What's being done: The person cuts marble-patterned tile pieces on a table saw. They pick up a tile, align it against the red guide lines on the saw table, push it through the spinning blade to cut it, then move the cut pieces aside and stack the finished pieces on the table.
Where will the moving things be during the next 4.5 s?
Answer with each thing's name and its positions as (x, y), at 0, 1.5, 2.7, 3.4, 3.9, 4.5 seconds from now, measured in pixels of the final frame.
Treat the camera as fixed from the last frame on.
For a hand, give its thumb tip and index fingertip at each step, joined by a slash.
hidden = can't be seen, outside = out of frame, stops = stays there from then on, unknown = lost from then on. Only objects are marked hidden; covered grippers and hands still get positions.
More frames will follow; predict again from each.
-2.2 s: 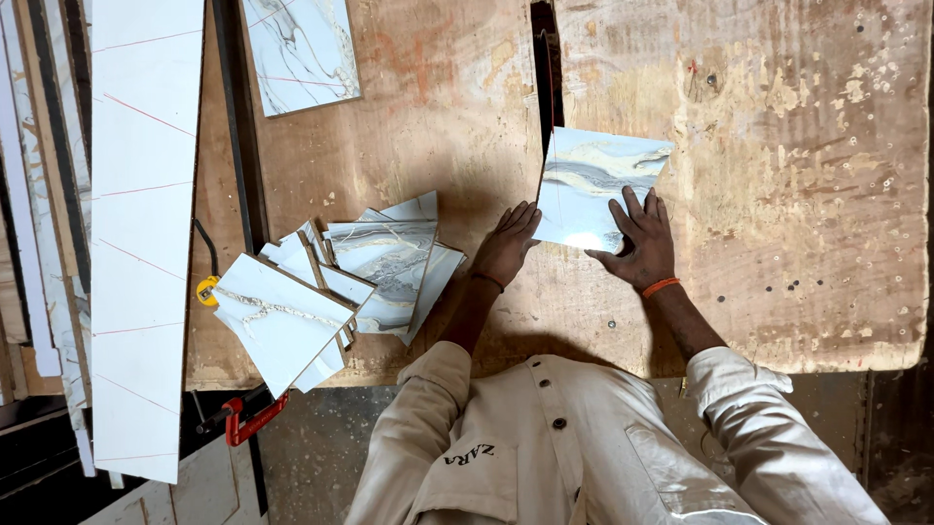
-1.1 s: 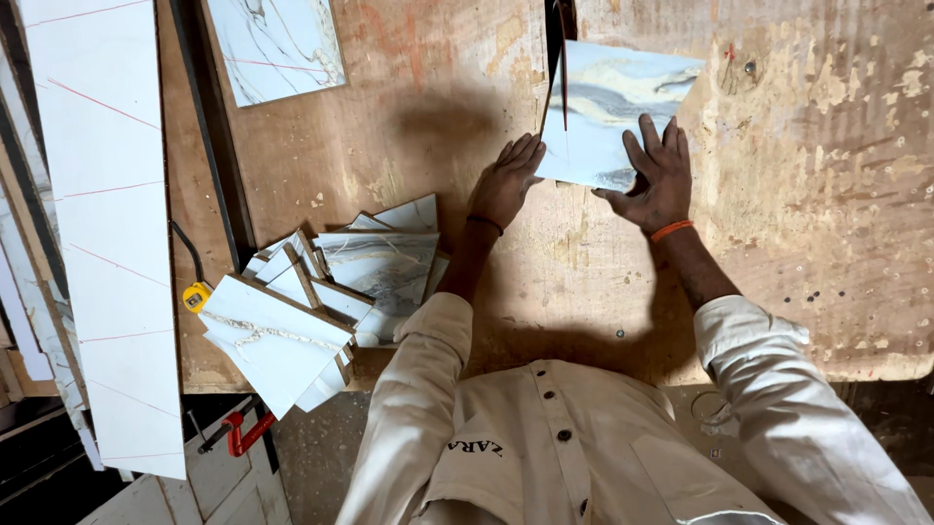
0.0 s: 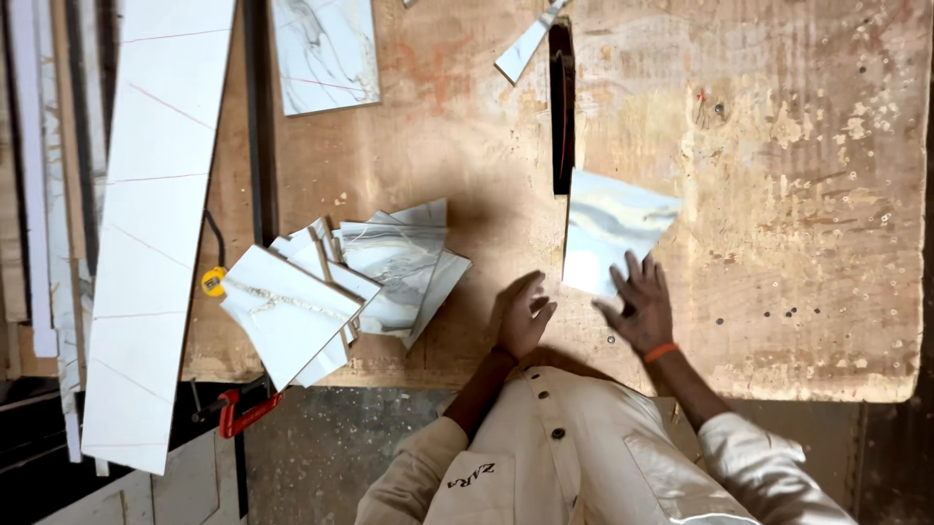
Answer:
small marble tile with wide grey and cream veins: (616, 233) (442, 269) (392, 266) stops
long marble tile with red guide lines: (327, 52) (327, 52) (364, 4) (678, 271) (691, 199) (695, 175)
left hand: (555, 302)/(545, 270) (311, 305)/(284, 274) (359, 95)/(364, 116) (541, 311)/(530, 250) (549, 261)/(535, 228) (550, 215)/(535, 175)
right hand: (596, 307)/(611, 271) (474, 285)/(528, 241) (418, 79)/(414, 80) (599, 362)/(607, 343) (613, 296)/(634, 235) (601, 268)/(624, 211)

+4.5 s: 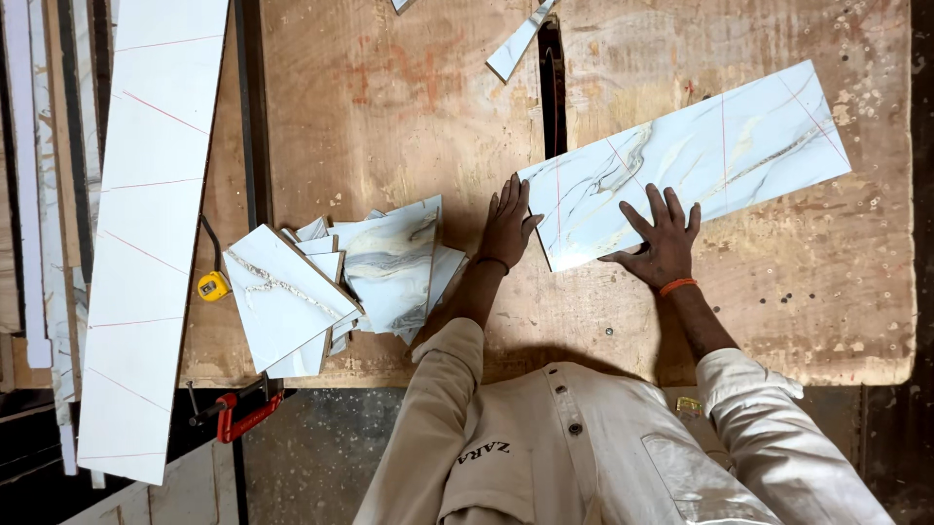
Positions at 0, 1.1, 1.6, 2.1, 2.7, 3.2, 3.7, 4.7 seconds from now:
long marble tile with red guide lines: (686, 166) (686, 146) (689, 124) (682, 90) (723, 45) (647, 262) (626, 219) (622, 211)
triangular marble tile offcut: hidden hidden hidden (540, 130) (534, 68) stops
left hand: (544, 212)/(529, 173) (536, 193)/(527, 160) (537, 175)/(527, 139) (538, 133)/(527, 94) (486, 118)/(427, 81) (547, 329)/(519, 248) (532, 264)/(496, 183) (520, 259)/(513, 176)
right hand: (597, 263)/(618, 205) (594, 247)/(616, 190) (592, 222)/(615, 165) (600, 171)/(612, 116) (625, 158)/(654, 98) (605, 338)/(617, 283) (600, 275)/(625, 225) (588, 268)/(618, 222)

